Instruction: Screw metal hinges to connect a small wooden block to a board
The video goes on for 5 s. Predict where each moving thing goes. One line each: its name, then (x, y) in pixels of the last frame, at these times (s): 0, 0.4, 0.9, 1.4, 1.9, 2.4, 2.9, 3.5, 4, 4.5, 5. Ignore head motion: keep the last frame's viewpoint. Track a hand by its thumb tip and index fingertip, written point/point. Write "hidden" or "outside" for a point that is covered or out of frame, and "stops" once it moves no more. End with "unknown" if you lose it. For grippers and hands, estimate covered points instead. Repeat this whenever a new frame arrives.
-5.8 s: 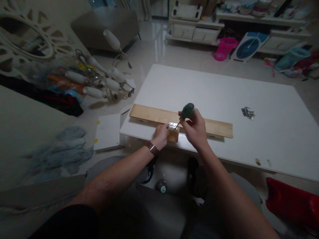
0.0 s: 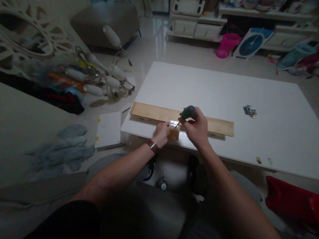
right hand: (180, 119)/(183, 112) (181, 119)/(182, 110) (180, 117)/(184, 111) (180, 116)/(185, 111) (181, 119)/(184, 103) (180, 118)/(182, 108) (180, 120)/(182, 109) (179, 119)/(183, 108) (180, 118)/(185, 110) (180, 119)/(185, 111) (181, 119)/(184, 108)

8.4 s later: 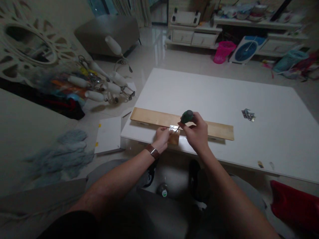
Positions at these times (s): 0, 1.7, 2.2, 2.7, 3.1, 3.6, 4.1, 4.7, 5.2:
green-handled screwdriver: (185, 118) (202, 124) (199, 128) (199, 127) (200, 126) (202, 126) (207, 125) (207, 125) (203, 127)
right hand: (181, 123)/(184, 116) (195, 126)/(198, 124) (195, 132)/(196, 129) (195, 131)/(196, 129) (196, 129)/(198, 128) (197, 128)/(199, 127) (200, 127)/(203, 120) (199, 127)/(202, 121) (196, 130)/(197, 122)

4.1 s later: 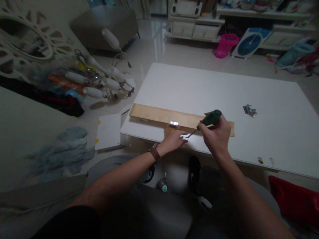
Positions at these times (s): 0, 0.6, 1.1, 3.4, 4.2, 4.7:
green-handled screwdriver: (207, 121) (208, 120) (204, 123) (201, 118) (206, 116) (207, 114)
small dark screw: (185, 137) (186, 137) (187, 138) hidden (183, 134) (180, 132)
left hand: (188, 141)/(188, 134) (188, 139)/(189, 139) (190, 141)/(191, 136) (203, 129)/(202, 128) (176, 124)/(175, 117) (171, 123)/(169, 123)
right hand: (200, 123)/(203, 116) (200, 123)/(203, 116) (197, 126)/(198, 118) (198, 122)/(216, 99) (198, 117)/(205, 112) (199, 114)/(207, 109)

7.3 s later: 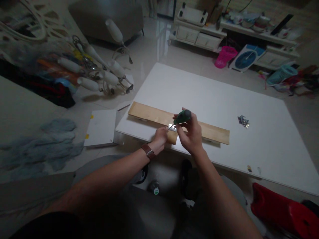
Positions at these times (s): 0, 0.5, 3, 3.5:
left hand: (172, 130)/(170, 131) (168, 130)/(165, 126) unknown
right hand: (177, 125)/(181, 109) (174, 122)/(181, 112) (174, 126)/(175, 114) (173, 120)/(177, 118)

